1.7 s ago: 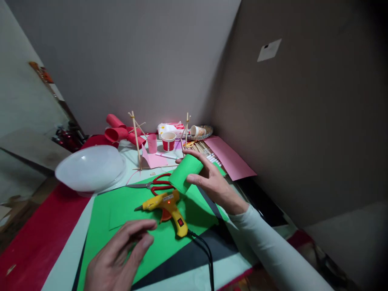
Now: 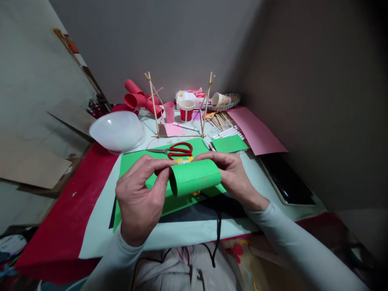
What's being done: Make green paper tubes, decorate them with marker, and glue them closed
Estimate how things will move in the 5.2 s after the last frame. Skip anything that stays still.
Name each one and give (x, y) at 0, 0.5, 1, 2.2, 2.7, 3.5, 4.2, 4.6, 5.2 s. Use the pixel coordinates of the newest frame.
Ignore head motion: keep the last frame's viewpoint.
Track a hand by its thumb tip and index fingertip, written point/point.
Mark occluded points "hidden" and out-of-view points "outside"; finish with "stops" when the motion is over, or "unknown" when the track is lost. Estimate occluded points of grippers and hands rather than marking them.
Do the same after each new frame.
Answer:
green paper tube: (195, 177) (192, 177) (197, 182) (187, 168) (188, 168) (189, 165) (190, 164) (195, 163) (161, 167)
left hand: (167, 166)/(176, 167) (170, 172)/(183, 161) (175, 192)/(197, 182) (193, 177)/(185, 175) (187, 175)/(182, 183) (194, 171)/(187, 166) (181, 173)/(175, 179) (158, 177)/(157, 173) (157, 184)/(147, 192)
right hand: (197, 166)/(192, 163) (199, 170)/(193, 170) (205, 163)/(195, 165) (194, 171)/(206, 183) (195, 171)/(206, 182) (198, 170)/(207, 181) (198, 169)/(209, 178) (205, 159)/(210, 168) (199, 128)/(192, 145)

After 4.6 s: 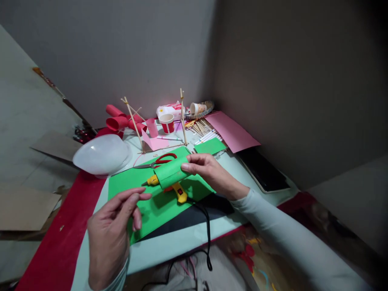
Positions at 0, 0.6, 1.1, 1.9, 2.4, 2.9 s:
green paper tube: (172, 172) (136, 183) (145, 190) (105, 204) (103, 204) (74, 199)
yellow glue gun: (175, 188) (175, 188) (175, 188) (165, 182) (167, 181) (153, 205)
left hand: (140, 192)/(141, 188) (135, 198)/(132, 209) (149, 207)/(145, 202) (126, 203)/(120, 195) (123, 204)/(112, 201) (99, 195)/(93, 197)
right hand: (179, 167)/(188, 174) (164, 142)/(163, 157) (136, 210)/(141, 161) (173, 171)/(177, 173) (173, 191)/(175, 181) (156, 221)/(158, 214)

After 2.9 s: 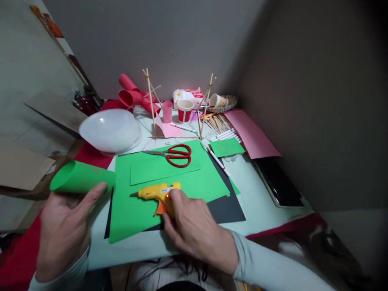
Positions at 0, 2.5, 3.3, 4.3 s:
green paper tube: (82, 179) (174, 120) stops
yellow glue gun: (161, 196) (149, 194) stops
red-handled scissors: (172, 154) (172, 154) (191, 146) (227, 164)
long green paper strip: (164, 168) (164, 168) (164, 168) (163, 159)
left hand: (109, 178)/(100, 178) (120, 193)/(117, 173) (111, 186)/(113, 175) (128, 155)/(129, 150)
right hand: (165, 213)/(167, 206) (177, 132)/(174, 107) (202, 153)/(195, 142) (189, 167)/(190, 170)

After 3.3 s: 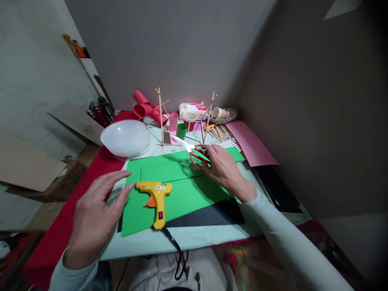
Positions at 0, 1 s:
red-handled scissors: (195, 153) (228, 171)
long green paper strip: (169, 171) (171, 164)
left hand: (129, 183)/(130, 175) (144, 159)/(143, 155)
right hand: (205, 160)/(199, 150) (193, 172)/(194, 175)

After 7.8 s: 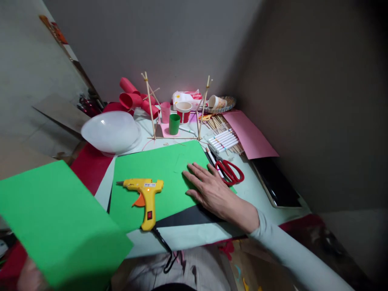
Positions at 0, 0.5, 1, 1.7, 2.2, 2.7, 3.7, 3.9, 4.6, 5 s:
red-handled scissors: (226, 168) (226, 168) (226, 168) (218, 169) (204, 154) (215, 170) (215, 172) (214, 170) (214, 174) (212, 174)
long green paper strip: hidden (136, 193) (176, 158) (137, 127) (124, 127) (128, 127) (140, 127) (146, 128) (148, 125) (151, 129)
small green paper rectangle: (191, 168) (194, 167) (200, 164) (200, 164) (200, 164) (200, 164) hidden hidden hidden hidden
right hand: (188, 189)/(183, 173) (163, 154)/(160, 139) (191, 125)/(189, 134) (224, 167)/(223, 167) (208, 151)/(192, 152) (214, 167)/(195, 175) (213, 161)/(192, 176) (214, 159)/(190, 175) (210, 160)/(199, 181) (212, 164)/(195, 171)

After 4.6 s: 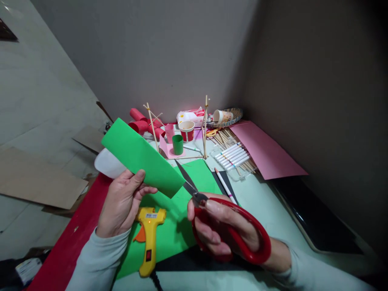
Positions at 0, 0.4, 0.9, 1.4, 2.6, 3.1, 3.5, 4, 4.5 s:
red-handled scissors: (213, 212) (212, 212) (213, 212) (216, 212) (223, 211) (223, 210) (229, 213) stops
long green paper strip: (143, 158) (146, 160) (151, 163) (154, 165) (161, 171) (163, 173) (157, 173) (161, 179) (156, 177)
left hand: (154, 172)/(146, 171) (156, 174)/(149, 172) (163, 177)/(152, 178) (167, 181)/(155, 181) (172, 186)/(160, 183) (173, 183)/(163, 184) (165, 183)/(158, 185) (164, 184)/(163, 179) (167, 184)/(163, 179)
right hand: (204, 198)/(193, 222) (205, 203)/(192, 207) (205, 199)/(197, 198) (208, 196)/(197, 196) (211, 188)/(190, 185) (214, 187)/(186, 180) (221, 185)/(186, 181) (218, 186)/(187, 185) (222, 180)/(201, 219)

